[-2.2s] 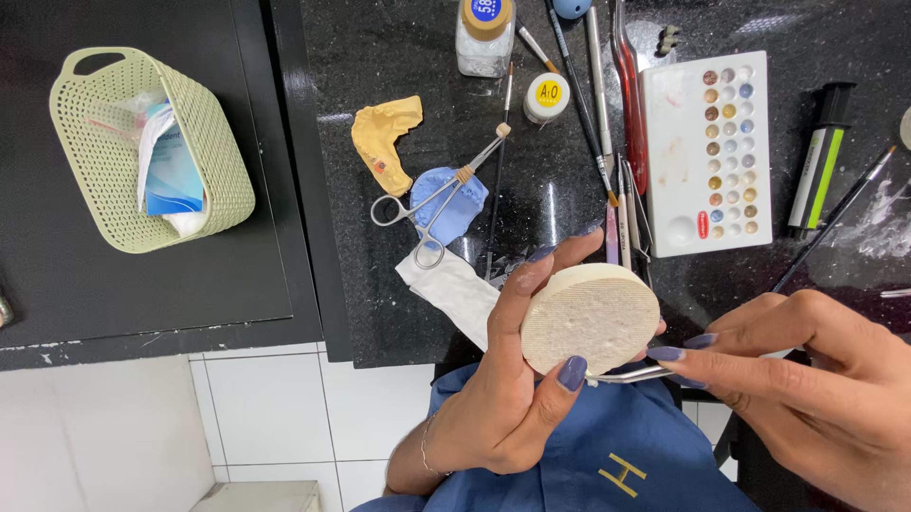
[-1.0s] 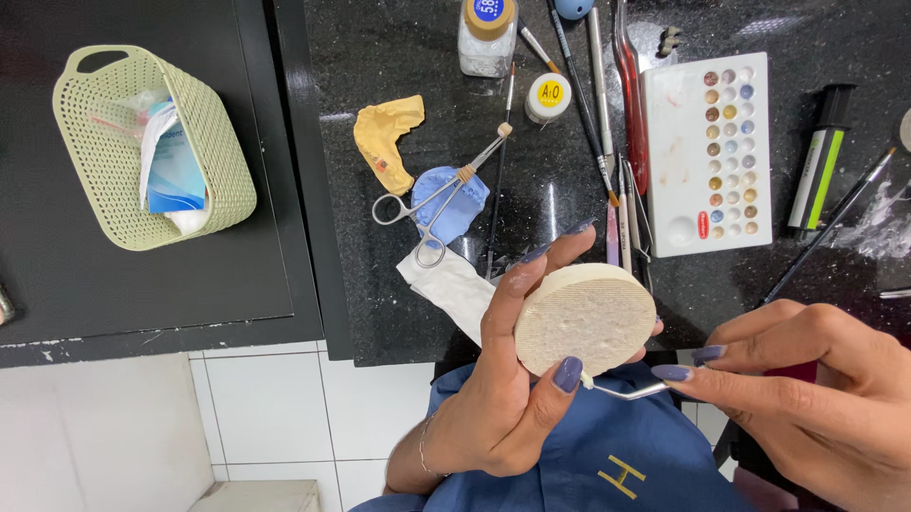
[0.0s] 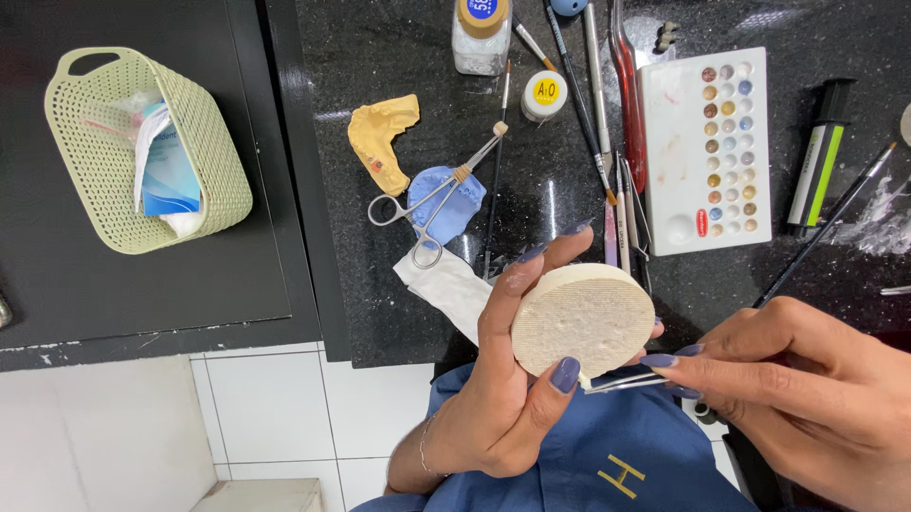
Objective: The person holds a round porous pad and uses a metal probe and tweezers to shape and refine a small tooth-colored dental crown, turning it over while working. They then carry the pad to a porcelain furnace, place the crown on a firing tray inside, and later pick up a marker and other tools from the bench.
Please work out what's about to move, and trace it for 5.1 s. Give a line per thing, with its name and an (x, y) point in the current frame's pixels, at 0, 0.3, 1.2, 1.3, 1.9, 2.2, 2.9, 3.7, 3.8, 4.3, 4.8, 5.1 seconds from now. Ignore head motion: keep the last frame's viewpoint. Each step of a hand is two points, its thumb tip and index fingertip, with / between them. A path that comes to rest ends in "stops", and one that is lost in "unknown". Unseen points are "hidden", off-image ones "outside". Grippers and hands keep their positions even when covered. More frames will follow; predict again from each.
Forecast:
round porous firing pad: (582, 321) (585, 324) (530, 318) (530, 319) (535, 321) (536, 323) (540, 327) (537, 328) (537, 329) (528, 321) (519, 306) (525, 306)
angled metal tweezers: (690, 373) (691, 374) (615, 397) (615, 397) (608, 398) (610, 399) (615, 409) (619, 411) (619, 412) (629, 412) (606, 378) (606, 376)
small tooth-colored dental crown: (585, 381) (588, 383) (545, 372) (545, 372) (548, 375) (548, 377) (550, 382) (549, 384) (549, 385) (551, 374) (557, 348) (561, 351)
left hand: (571, 362)/(531, 259) (572, 362)/(536, 252) (533, 354)/(458, 266) (532, 353)/(455, 268) (538, 358)/(452, 276) (540, 364)/(468, 273) (544, 365)/(464, 281) (543, 366)/(471, 276) (543, 365)/(464, 277) (538, 358)/(430, 291) (539, 340)/(434, 296) (543, 341)/(443, 297)
right hand: (702, 392)/(676, 363) (703, 393)/(677, 361) (601, 398)/(609, 377) (599, 402)/(609, 378) (601, 408)/(618, 382) (611, 405)/(627, 379) (614, 408)/(628, 381) (615, 415)/(633, 392) (616, 416)/(632, 396) (628, 407)/(647, 389) (611, 391)/(604, 366) (613, 385)/(602, 361)

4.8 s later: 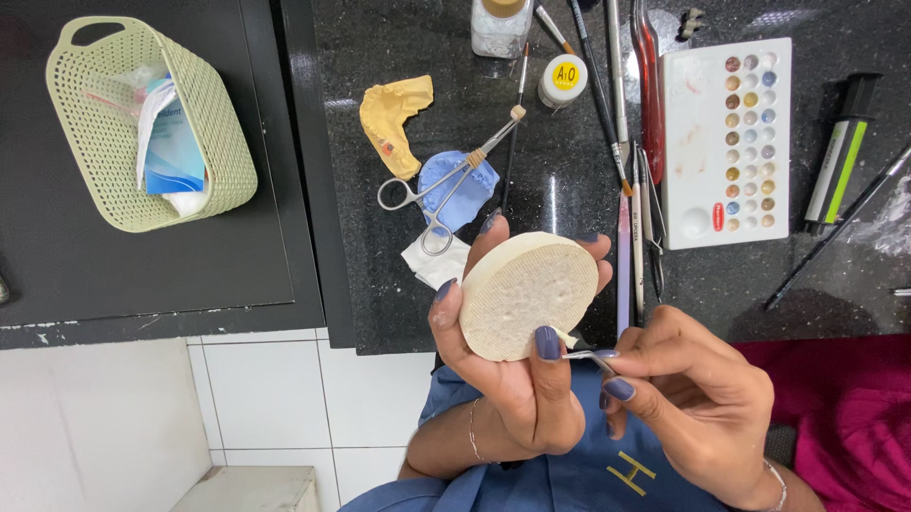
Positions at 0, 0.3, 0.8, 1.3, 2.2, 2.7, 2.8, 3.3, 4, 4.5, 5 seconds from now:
round porous firing pad: (530, 296) (536, 296) (536, 299) (532, 301) (534, 306) (596, 281) (598, 277) (615, 274) (609, 272) (609, 267) (601, 254)
angled metal tweezers: (612, 373) (612, 370) (613, 371) (615, 372) (617, 377) (717, 353) (714, 341) (763, 314) (846, 370) (836, 307) (845, 299)
small tooth-colored dental crown: (568, 340) (571, 343) (570, 345) (567, 348) (567, 357) (581, 319) (586, 313) (592, 295) (585, 292) (584, 288) (575, 275)
left hand: (549, 332)/(444, 283) (552, 333)/(453, 285) (554, 335)/(453, 285) (549, 336)/(446, 288) (554, 342)/(452, 283) (570, 309)/(568, 210) (574, 301)/(570, 206) (587, 293)/(617, 217) (580, 294)/(609, 218) (581, 287)/(615, 214) (571, 274)/(605, 202)
right hand: (617, 385)/(611, 360) (619, 380)/(608, 355) (620, 382)/(610, 358) (622, 385)/(613, 361) (626, 393)/(617, 372) (729, 356)/(734, 342) (739, 355)/(727, 334) (749, 341)/(764, 282) (864, 438)/(842, 420) (853, 371)/(811, 342) (835, 326)/(824, 309)

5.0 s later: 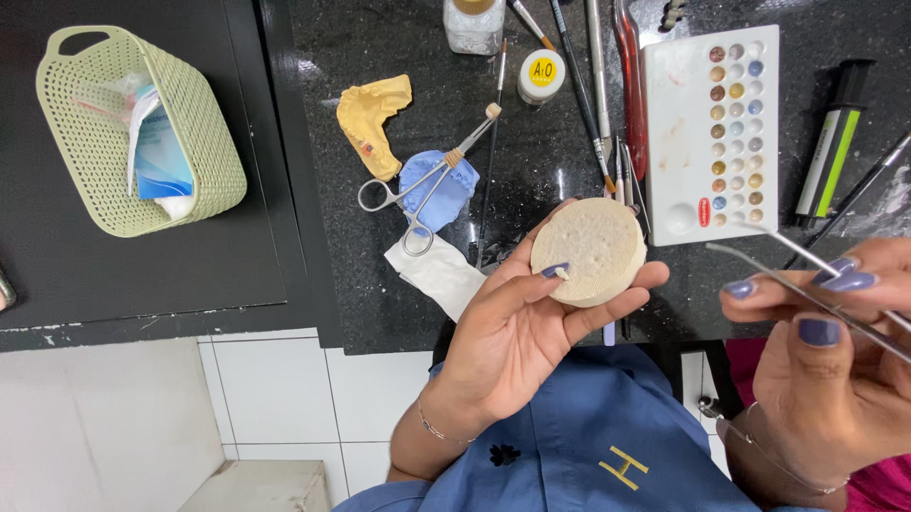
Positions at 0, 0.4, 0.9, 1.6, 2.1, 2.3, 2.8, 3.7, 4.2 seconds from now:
round porous firing pad: (588, 252) (619, 298) (628, 315) (625, 312) (628, 313) stops
angled metal tweezers: (840, 296) (787, 384) (761, 443) (745, 428) (751, 430) (757, 425) (766, 420) (770, 415) (763, 427)
small tooth-colored dental crown: (562, 273) (590, 317) (601, 336) (599, 332) (602, 333) (604, 333) stops
left hand: (557, 272)/(594, 198) (580, 311)/(620, 240) (588, 329)/(629, 258) (584, 329)/(620, 255) (588, 327)/(623, 256) (590, 328)/(624, 257) stops
right hand: (828, 324)/(819, 305) (731, 358)/(751, 336) (717, 451)/(698, 401) (746, 457)/(682, 389) (720, 450)/(683, 389) (719, 426)/(685, 378) (726, 426)/(703, 379) (729, 425)/(705, 378) (723, 431)/(690, 380)

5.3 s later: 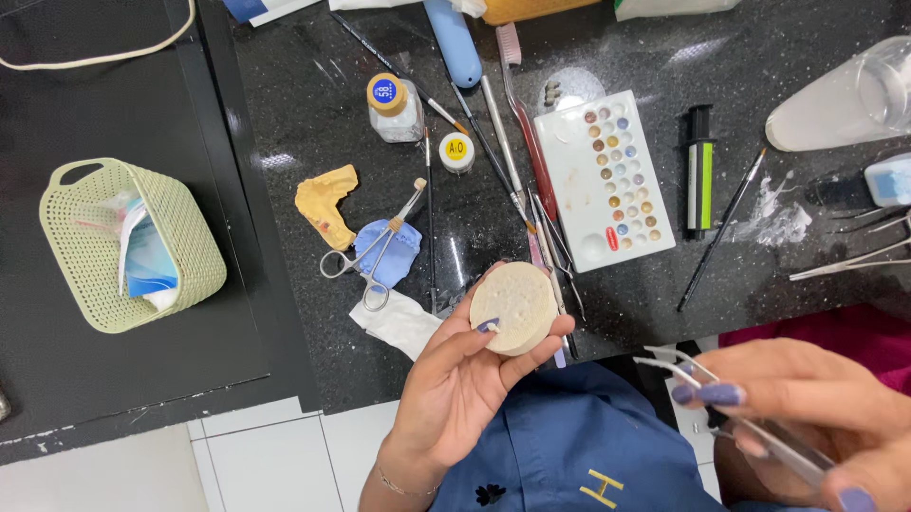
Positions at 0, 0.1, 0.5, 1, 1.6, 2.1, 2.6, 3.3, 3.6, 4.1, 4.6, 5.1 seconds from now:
round porous firing pad: (514, 309) (515, 315) (518, 306) (521, 312) (517, 308) (518, 309) (515, 311) (506, 318) (510, 315) (514, 314) (468, 288) (511, 297)
angled metal tweezers: (754, 427) (743, 455) (702, 378) (718, 396) (704, 410) (710, 412) (707, 413) (714, 409) (710, 398) (707, 395) (717, 350) (724, 355)
small tooth-colored dental crown: (494, 329) (495, 334) (507, 335) (525, 348) (536, 349) (537, 351) (534, 355) (535, 357) (540, 355) (543, 355) (491, 321) (520, 334)
left hand: (487, 328)/(512, 268) (489, 333)/(511, 268) (500, 333)/(495, 258) (511, 338)/(486, 262) (518, 342)/(468, 266) (519, 344)/(469, 267) (514, 346)/(466, 268) (520, 356)/(451, 301) (525, 353)/(460, 297) (528, 354)/(463, 298) (476, 317)/(424, 258) (506, 327)/(476, 247)
right hand: (759, 447)/(735, 414) (747, 445)/(731, 412) (634, 360)/(637, 333) (640, 370)/(645, 351) (639, 377)/(641, 359) (641, 385)/(643, 364) (645, 388)/(641, 366) (678, 399)/(668, 372) (668, 378)/(656, 362) (669, 374)/(658, 359) (658, 348)/(653, 341) (689, 353)/(676, 328)

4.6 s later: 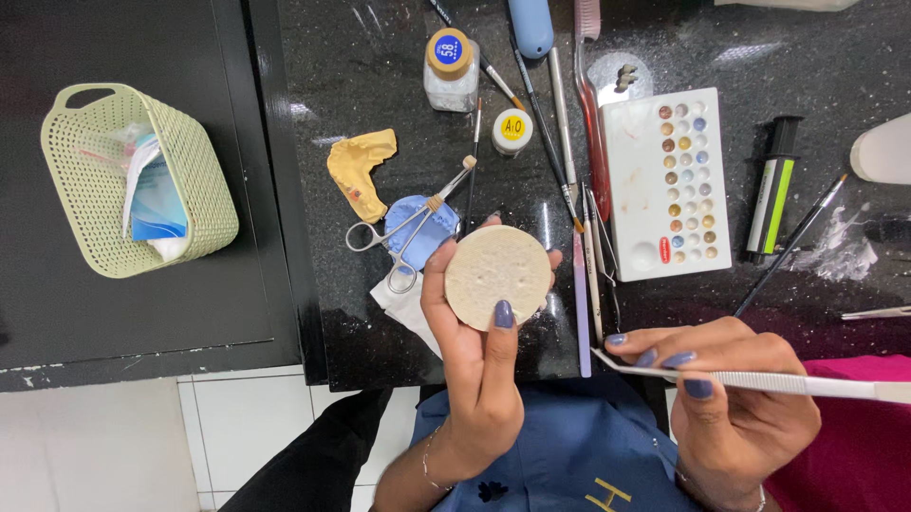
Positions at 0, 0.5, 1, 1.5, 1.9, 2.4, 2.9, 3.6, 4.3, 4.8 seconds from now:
round porous firing pad: (498, 277) (542, 293) (565, 299) (578, 305) (579, 304) (585, 309) (588, 315) (592, 318) (609, 347) (612, 351)
angled metal tweezers: (762, 381) (767, 386) (766, 386) (755, 352) (747, 351) (753, 359) (760, 373) (761, 393) (776, 413) (777, 427)
small tooth-colored dental crown: (518, 316) (547, 333) (563, 340) (573, 341) (582, 346) (590, 356) (592, 361) (595, 363) (614, 399) (617, 405)
left hand: (503, 309)/(454, 238) (533, 323)/(511, 235) (547, 326)/(540, 236) (557, 332)/(549, 236) (563, 337)/(539, 242) (571, 344)/(544, 257) (573, 350)/(546, 262) (574, 353)/(548, 263) (585, 388)/(563, 308) (596, 395)/(569, 314)
right hand: (697, 370)/(689, 360) (731, 381)/(715, 350) (701, 389)/(711, 352) (700, 332)/(712, 340) (691, 328)/(697, 335) (701, 339)/(710, 347) (717, 357)/(721, 363) (734, 371)/(744, 369) (763, 404)/(770, 399) (761, 425)/(782, 408)

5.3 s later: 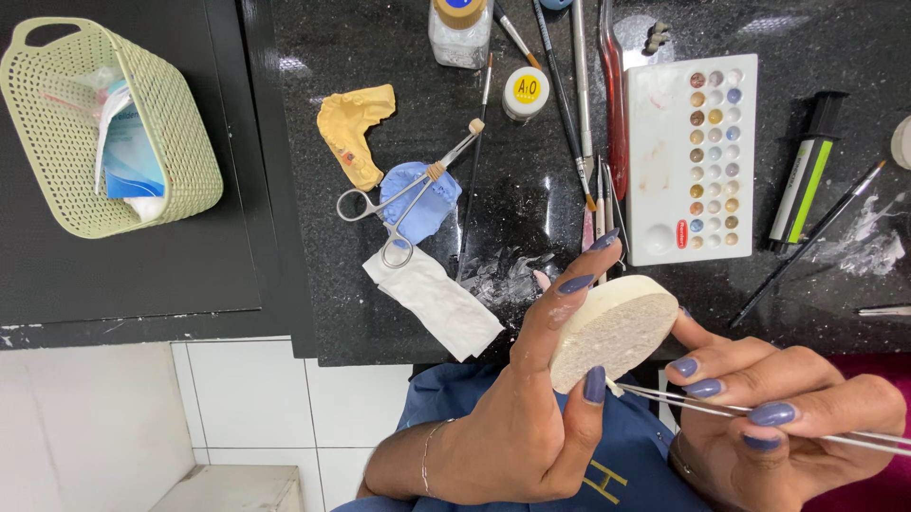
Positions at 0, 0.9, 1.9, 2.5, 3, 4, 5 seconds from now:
round porous firing pad: (615, 333) (609, 332) (455, 241) (394, 236) (450, 239) (522, 212) (504, 201)
angled metal tweezers: (783, 420) (782, 418) hidden (537, 166) (531, 159) stops
small tooth-colored dental crown: (615, 388) (610, 385) (452, 277) (385, 271) (437, 280) (499, 238) (499, 238)
metal locking forceps with rubber band: (416, 188) (416, 188) (416, 188) (416, 188) (416, 188) (416, 188) (455, 194)
left hand: (583, 372)/(568, 294) (577, 371)/(562, 289) (448, 270)/(418, 182) (391, 260)/(361, 185) (442, 269)/(414, 178) (436, 212)/(426, 166) (465, 209)/(454, 183)
right hand: (762, 414)/(780, 403) (763, 417)/(779, 404) (612, 278)/(614, 217) (577, 212)/(588, 188) (543, 266)/(550, 229) (536, 263)/(554, 162) (553, 282)/(552, 228)

